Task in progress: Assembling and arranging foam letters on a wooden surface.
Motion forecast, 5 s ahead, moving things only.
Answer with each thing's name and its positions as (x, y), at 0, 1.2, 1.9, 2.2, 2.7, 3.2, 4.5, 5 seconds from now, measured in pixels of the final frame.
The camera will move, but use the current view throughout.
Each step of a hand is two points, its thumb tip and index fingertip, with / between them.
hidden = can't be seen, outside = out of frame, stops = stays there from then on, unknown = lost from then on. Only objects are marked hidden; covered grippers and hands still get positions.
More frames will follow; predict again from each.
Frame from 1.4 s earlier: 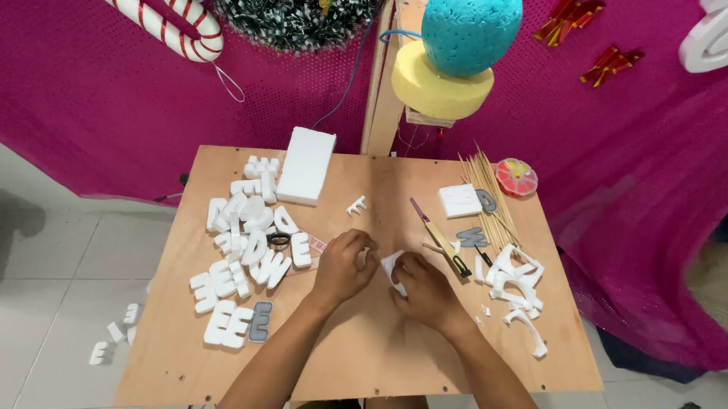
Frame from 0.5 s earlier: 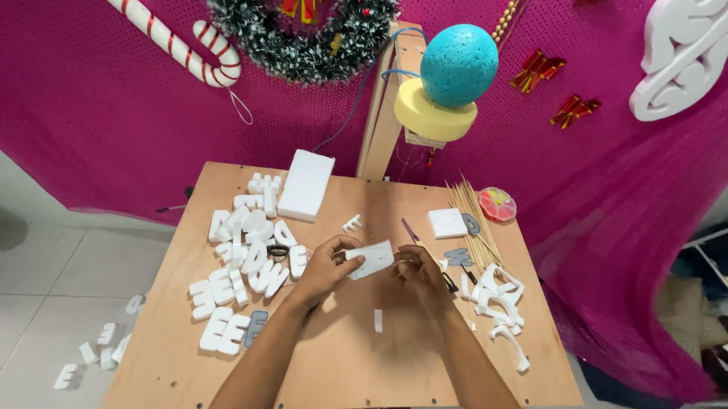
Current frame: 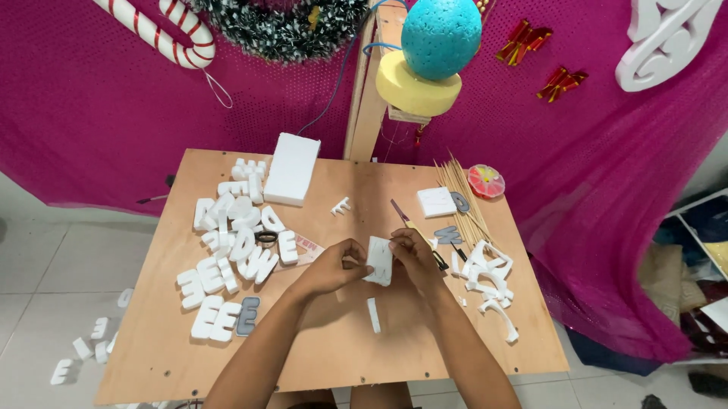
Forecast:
white foam block with traced letter: (379, 260) (383, 223) (373, 201) (371, 202) (370, 205) stops
left hand: (369, 270)/(365, 257) (348, 248)/(353, 239) (342, 230)/(353, 211) (342, 232)/(353, 213) (343, 232)/(356, 213) stops
right hand: (393, 244)/(393, 235) (380, 246)/(389, 224) (376, 220)/(376, 201) (374, 223)/(374, 206) (373, 223)/(371, 208) (370, 226)/(371, 209) stops

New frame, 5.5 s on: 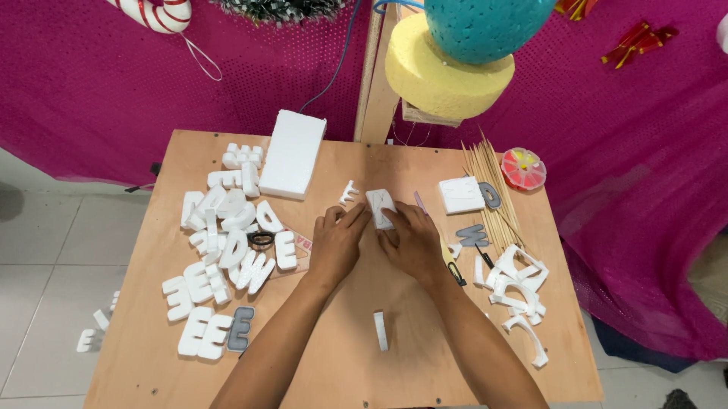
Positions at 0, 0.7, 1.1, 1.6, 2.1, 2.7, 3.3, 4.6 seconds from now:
white foam block with traced letter: (381, 209) (382, 212) (382, 213) (382, 214) (382, 215) (382, 218) (382, 220) (383, 224)
left hand: (352, 233)/(370, 216) (354, 235)/(371, 217) (353, 234)/(370, 219) (356, 235)/(370, 224) (357, 235)/(371, 225) (357, 236)/(372, 227) (356, 239)/(371, 231) (359, 241)/(371, 234)
right hand: (380, 231)/(384, 213) (381, 233)/(384, 214) (380, 234)/(385, 216) (381, 237)/(385, 217) (380, 238)/(385, 219) (380, 240)/(385, 221) (381, 244)/(386, 224) (382, 248)/(387, 228)

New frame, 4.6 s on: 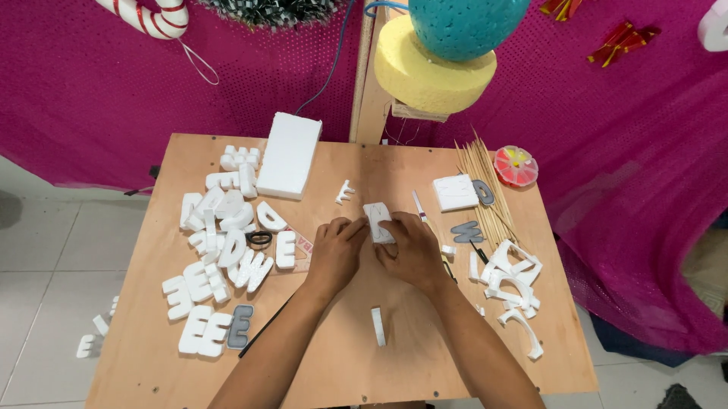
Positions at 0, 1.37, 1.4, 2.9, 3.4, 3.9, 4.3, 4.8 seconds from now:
left hand: (355, 239)/(367, 233) (352, 237)/(362, 210) stops

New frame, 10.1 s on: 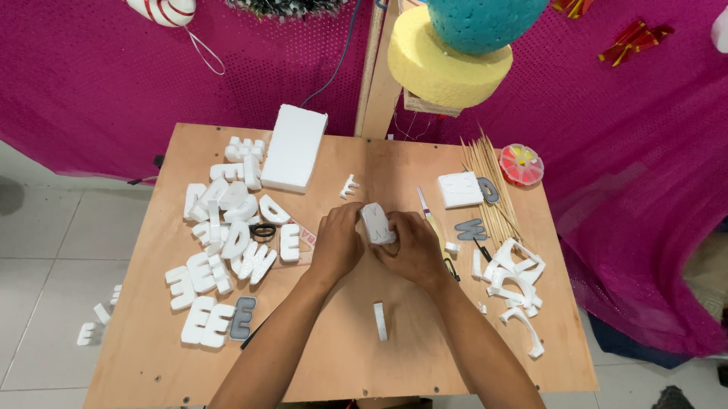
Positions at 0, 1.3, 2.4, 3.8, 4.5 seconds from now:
white foam block with traced letter: (378, 224) (377, 227) (375, 227) (366, 234) (386, 255)
bent white foam offcut: hidden hidden hidden (333, 227) (379, 285)
left hand: (350, 237)/(362, 207) (354, 240)/(363, 209) (352, 239)/(362, 210) (332, 239)/(325, 226) (358, 251)/(363, 238)
right hand: (376, 245)/(390, 229) (373, 249)/(392, 234) (374, 251)/(389, 236) (373, 254)/(377, 248) (407, 258)/(393, 252)

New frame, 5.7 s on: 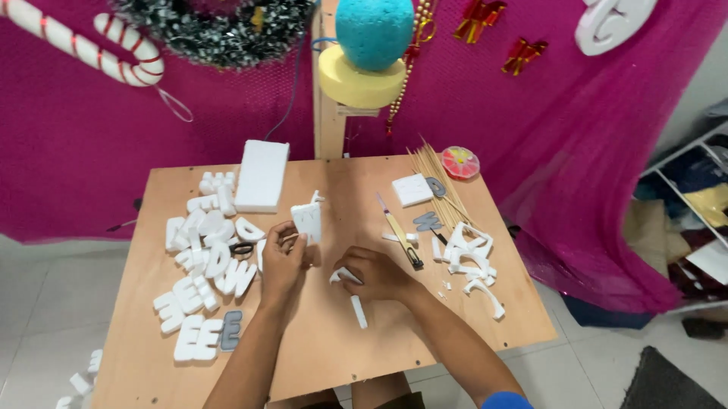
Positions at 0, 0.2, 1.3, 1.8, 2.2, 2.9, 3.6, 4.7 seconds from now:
white foam block with traced letter: (307, 223) (307, 221) (355, 240) (359, 203) (355, 201) (350, 204) stops
bent white foam offcut: (345, 275) (370, 253) hidden hidden hidden hidden hidden hidden
left hand: (309, 240)/(298, 226) (309, 238)/(297, 224) (354, 267)/(342, 247) (315, 228)/(315, 205) (318, 225)/(324, 205) (324, 225)/(326, 204) stops
right hand: (342, 284)/(336, 270) (367, 260)/(360, 245) (365, 241)/(368, 233) (368, 206)/(371, 197) (367, 217)/(359, 194) (353, 216)/(354, 196) (352, 223)/(354, 198) (352, 223)/(354, 199)

